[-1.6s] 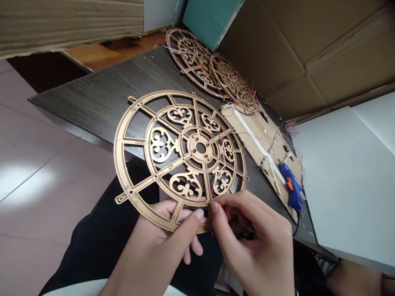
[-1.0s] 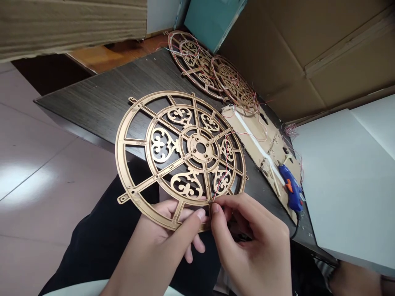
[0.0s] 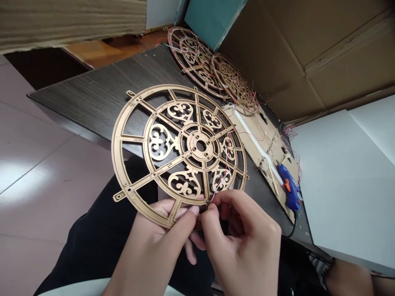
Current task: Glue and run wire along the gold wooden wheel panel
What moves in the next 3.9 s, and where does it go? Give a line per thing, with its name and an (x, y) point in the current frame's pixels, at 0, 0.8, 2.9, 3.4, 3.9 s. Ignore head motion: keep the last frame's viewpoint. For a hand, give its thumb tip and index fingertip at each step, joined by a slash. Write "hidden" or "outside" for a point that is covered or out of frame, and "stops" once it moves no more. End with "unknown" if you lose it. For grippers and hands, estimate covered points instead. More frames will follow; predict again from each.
gold wooden wheel panel: (197, 146) (197, 145) (220, 142) stops
red and white wire: (227, 151) (227, 148) (283, 167) (297, 164) (284, 157)
right hand: (215, 208)/(214, 217) (216, 207)/(212, 205) (260, 200)/(240, 200) (284, 210)/(259, 228) (269, 188)/(256, 197)

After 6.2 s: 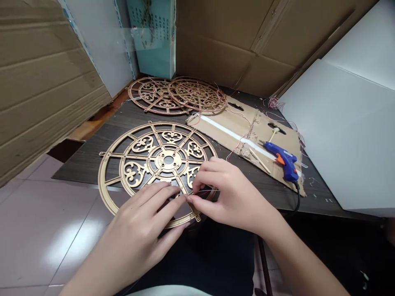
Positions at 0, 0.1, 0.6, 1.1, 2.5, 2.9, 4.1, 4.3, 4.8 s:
red and white wire: (230, 155) (229, 156) (232, 154) (236, 150) (236, 150) (238, 149) (229, 162) (228, 165) (226, 158)
small wooden stick: (259, 160) (259, 160) (259, 160) (259, 160) (259, 160) (259, 160) (254, 150) (252, 150) (224, 179)
right hand: (193, 196)/(198, 197) (192, 196)/(197, 198) (196, 191)/(200, 192) (194, 189)/(200, 190) (193, 190)/(200, 189) (189, 190)/(200, 186) (256, 156)/(253, 157) (258, 153)/(256, 157) (220, 183)/(211, 185)

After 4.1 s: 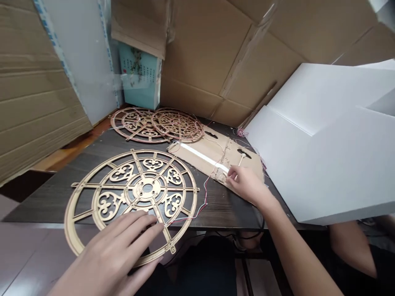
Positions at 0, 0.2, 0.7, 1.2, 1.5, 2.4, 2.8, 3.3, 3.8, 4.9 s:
small wooden stick: (227, 175) (226, 176) (202, 206) (185, 221) (182, 208) (184, 212) (186, 212) (184, 218) (186, 207) (182, 213)
right hand: (229, 181)/(227, 181) (231, 178)/(230, 181) (196, 211)/(188, 213) (178, 228)/(171, 232) (170, 218)/(169, 224) (176, 216)/(175, 225) (176, 218)/(175, 225) (173, 222)/(173, 231) (176, 210)/(176, 217) (170, 221)/(173, 232)

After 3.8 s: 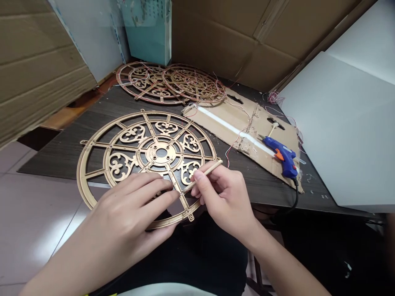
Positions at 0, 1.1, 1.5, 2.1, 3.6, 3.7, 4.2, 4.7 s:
small wooden stick: (204, 174) (198, 181) (196, 176) (196, 180) (202, 189) (201, 188) (200, 177) (197, 178)
right hand: (193, 176)/(193, 184) (185, 187)/(190, 200) (185, 182)/(189, 192) (184, 186)/(188, 196) (192, 197)/(184, 197) (191, 196)/(184, 197) (190, 180)/(189, 189) (188, 183)/(187, 192)

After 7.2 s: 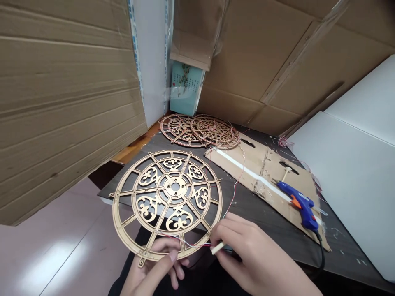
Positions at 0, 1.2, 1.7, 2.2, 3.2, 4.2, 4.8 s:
red and white wire: (235, 191) (234, 184) (229, 185) (222, 183) (224, 183) (225, 184) (230, 182)
small wooden stick: (217, 247) (215, 217) (217, 210) (219, 218) (224, 218) (224, 215) (224, 211)
right hand: (221, 247)/(219, 255) (210, 221)/(205, 225) (206, 218)/(202, 220) (212, 224)/(208, 229) (214, 223)/(208, 227) (210, 220)/(206, 224) (213, 216)/(208, 218)

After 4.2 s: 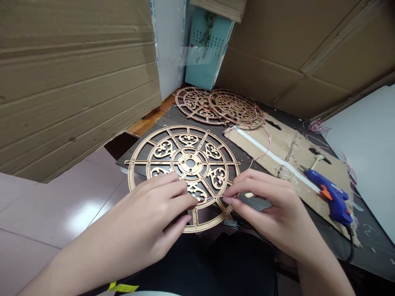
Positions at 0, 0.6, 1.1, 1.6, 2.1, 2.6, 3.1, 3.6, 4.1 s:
red and white wire: (252, 162) (257, 161) (259, 162) (255, 157) (248, 154) stops
small wooden stick: (248, 195) (247, 192) (260, 195) (247, 186) (241, 182) (242, 182) (244, 180) (243, 184) (242, 187)
left hand: (188, 210)/(201, 213) (201, 202)/(217, 208) (199, 200)/(231, 196) (197, 201)/(230, 191) (195, 208)/(220, 201) (214, 193)/(215, 201) (211, 191)/(212, 196) (204, 184)/(209, 193) (206, 191)/(212, 204)
right hand: (231, 199)/(226, 202) (233, 195)/(228, 196) (242, 195)/(236, 196) (224, 191)/(220, 195) (220, 195)/(218, 195) (218, 195)/(218, 195) (222, 191)/(220, 193) (223, 195)/(219, 196) (224, 202)/(219, 204)

